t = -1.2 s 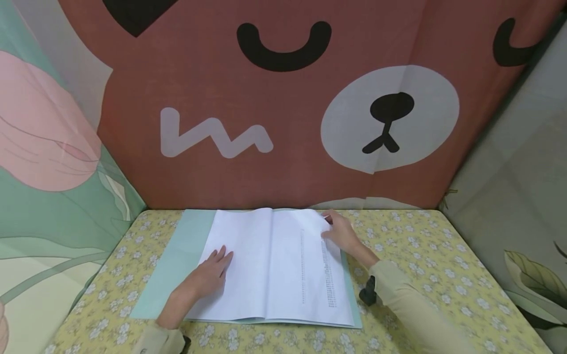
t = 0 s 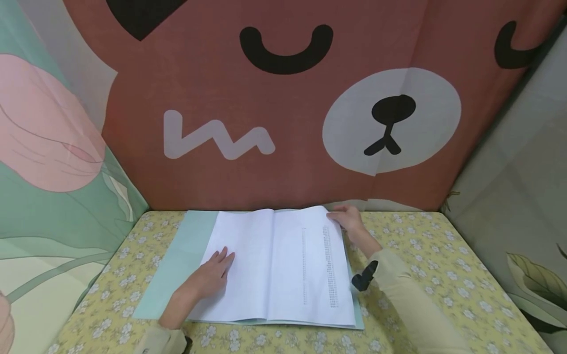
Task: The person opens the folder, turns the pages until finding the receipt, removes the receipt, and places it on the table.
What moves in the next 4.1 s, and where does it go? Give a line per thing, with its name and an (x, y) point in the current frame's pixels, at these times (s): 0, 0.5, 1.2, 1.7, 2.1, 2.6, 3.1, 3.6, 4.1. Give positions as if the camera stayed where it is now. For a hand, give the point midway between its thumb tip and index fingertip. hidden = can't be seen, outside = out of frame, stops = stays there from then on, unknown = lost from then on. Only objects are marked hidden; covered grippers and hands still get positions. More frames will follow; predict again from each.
white page with sideways text: (308, 265) (310, 265) (311, 263) (308, 261) (300, 259) (289, 257) (262, 256) (246, 260) (245, 259)
left hand: (233, 263) (236, 263) (257, 271) (254, 266) (252, 252) (244, 238) (237, 235) (237, 246) (229, 250)
right hand: (333, 212) (332, 210) (330, 203) (318, 197) (307, 194) (289, 192) (268, 192) (253, 199) (256, 198)

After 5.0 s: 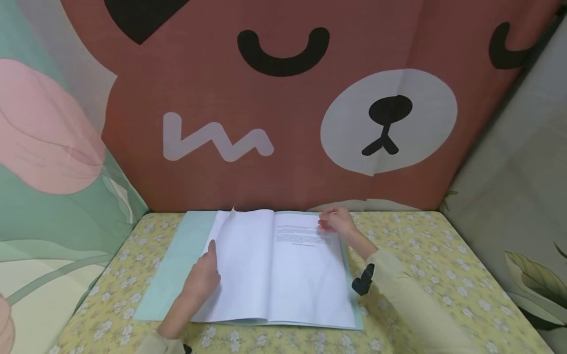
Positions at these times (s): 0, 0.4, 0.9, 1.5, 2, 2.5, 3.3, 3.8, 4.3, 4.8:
left hand: (214, 257) (220, 262) (235, 266) stops
right hand: (322, 216) (335, 218) (337, 221) (333, 224) (332, 225) (331, 226) (328, 227) (325, 220) (329, 217) (333, 208)

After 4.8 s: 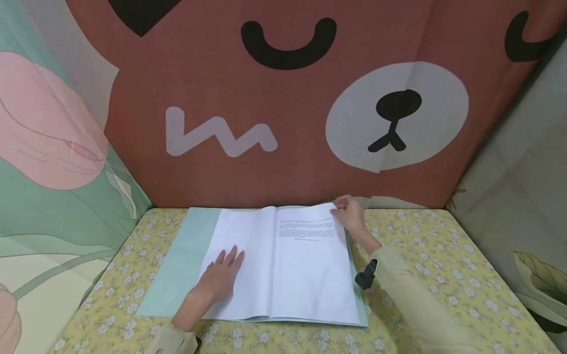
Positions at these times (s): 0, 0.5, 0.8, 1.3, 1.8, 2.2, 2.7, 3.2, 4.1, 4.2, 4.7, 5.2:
white page with printed paragraph: (313, 262) (313, 261) (313, 260) (313, 259) (311, 258) (310, 258) (305, 257) (298, 255) (273, 255) (268, 256) (253, 259) (251, 260)
right hand: (338, 206) (337, 203) (335, 203) (330, 203) (323, 202) (318, 201) (310, 198) (299, 196) (274, 194) (272, 194) (260, 198) (258, 199)

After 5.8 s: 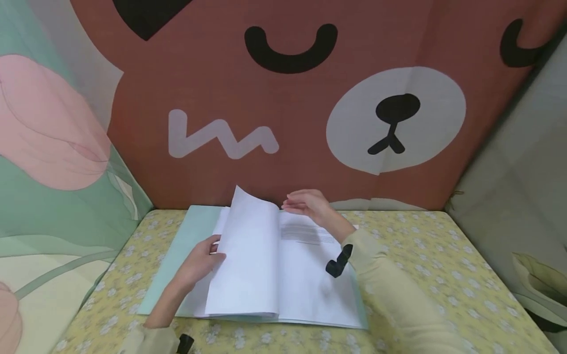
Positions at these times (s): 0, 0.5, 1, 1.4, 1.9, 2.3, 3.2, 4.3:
left hand: (225, 247) (216, 250) (224, 258) (238, 257) (237, 263) (246, 267) (246, 268) unknown
right hand: (289, 197) (315, 203) (330, 213) (336, 217) (336, 218) (335, 223) (335, 225) (327, 222)

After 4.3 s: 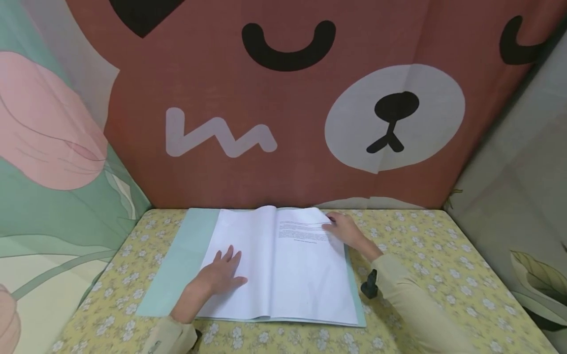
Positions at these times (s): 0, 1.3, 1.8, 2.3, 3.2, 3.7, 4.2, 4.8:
white page with printed paragraph: (312, 264) (312, 261) (312, 259) (312, 261) (313, 259) (309, 258) (304, 256) (290, 256)
right hand: (326, 221) (330, 209) (331, 206) (333, 205) (332, 202) (320, 198) (313, 194) (295, 191)

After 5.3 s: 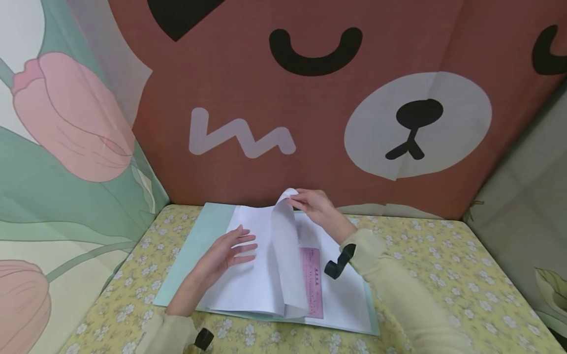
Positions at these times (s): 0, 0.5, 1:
white page with printed paragraph: (287, 254) (268, 256) (265, 256)
right hand: (298, 192) (280, 195) (271, 199)

